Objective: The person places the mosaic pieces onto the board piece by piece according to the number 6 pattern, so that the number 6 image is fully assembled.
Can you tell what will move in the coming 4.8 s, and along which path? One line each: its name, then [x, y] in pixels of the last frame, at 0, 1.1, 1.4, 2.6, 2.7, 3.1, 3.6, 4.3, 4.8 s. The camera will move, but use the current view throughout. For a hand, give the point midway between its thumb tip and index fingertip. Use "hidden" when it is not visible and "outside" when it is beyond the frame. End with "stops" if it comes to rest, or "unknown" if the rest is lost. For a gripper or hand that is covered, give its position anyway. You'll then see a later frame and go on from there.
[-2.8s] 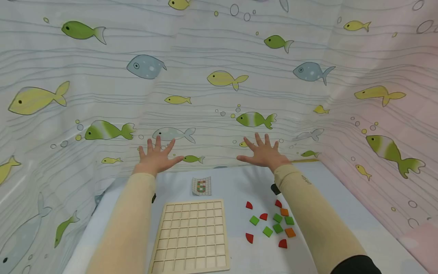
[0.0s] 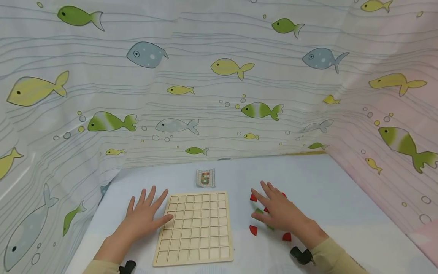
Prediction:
red quarter-circle tile: [253, 230] [253, 230] [254, 230] [256, 229] [255, 227] [254, 221] [247, 213] [224, 203] [212, 201]
left hand: [162, 204] [157, 239] stops
right hand: [248, 204] [246, 232] [247, 237] [249, 235] [249, 233] [249, 228] [241, 218] [217, 208] [204, 206]

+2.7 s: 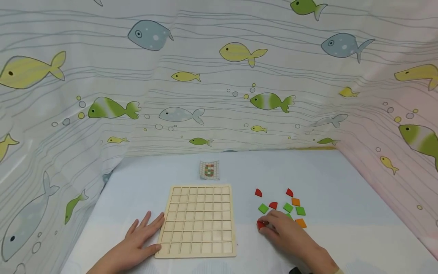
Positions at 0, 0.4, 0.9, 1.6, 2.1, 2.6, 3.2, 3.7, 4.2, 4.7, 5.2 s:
red quarter-circle tile: [260, 225] [259, 219] [252, 209] [228, 198] [216, 196] [210, 197] stops
right hand: [254, 230] [253, 225] [246, 215] [221, 203] [208, 201] [202, 202] [202, 205] [202, 204] [216, 204] [241, 209] [261, 214]

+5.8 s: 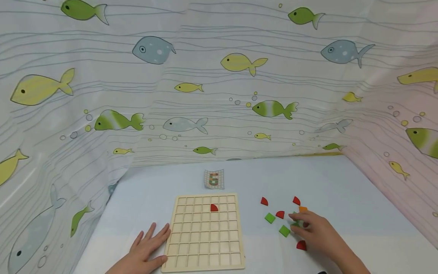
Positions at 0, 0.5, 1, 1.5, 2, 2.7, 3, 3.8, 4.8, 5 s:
orange square tile: [309, 234] [309, 234] [309, 233] [310, 234] [310, 234] [296, 223] [280, 221] [241, 210] [214, 206] [211, 206]
right hand: [286, 226] [299, 233] [302, 236] [304, 237] [304, 238] [291, 229] [274, 226] [235, 214] [208, 209] [204, 209]

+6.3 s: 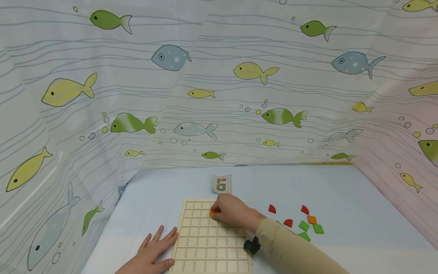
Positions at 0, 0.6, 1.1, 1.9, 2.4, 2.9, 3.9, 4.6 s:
right hand: [205, 217] [210, 215] [225, 217] [245, 221] [261, 222] [276, 228] [304, 254] [305, 258]

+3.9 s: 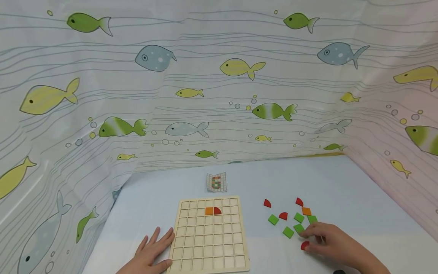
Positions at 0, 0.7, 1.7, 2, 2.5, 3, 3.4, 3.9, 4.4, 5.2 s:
red quarter-circle tile: [305, 246] [305, 246] [288, 239] [276, 233] [259, 221] [244, 215] [231, 213] [217, 211] [206, 210] [200, 213]
right hand: [298, 246] [299, 250] [283, 244] [272, 238] [254, 226] [238, 219] [225, 217] [212, 214] [199, 215] [193, 217]

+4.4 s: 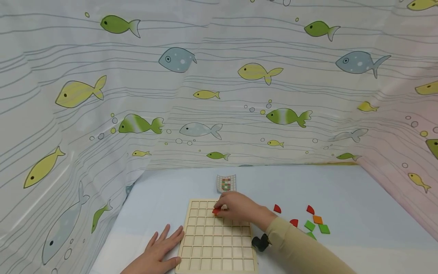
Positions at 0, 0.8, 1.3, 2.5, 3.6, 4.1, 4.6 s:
right hand: [209, 215] [203, 216] [204, 217] [236, 218] [270, 233] [279, 236] [287, 238]

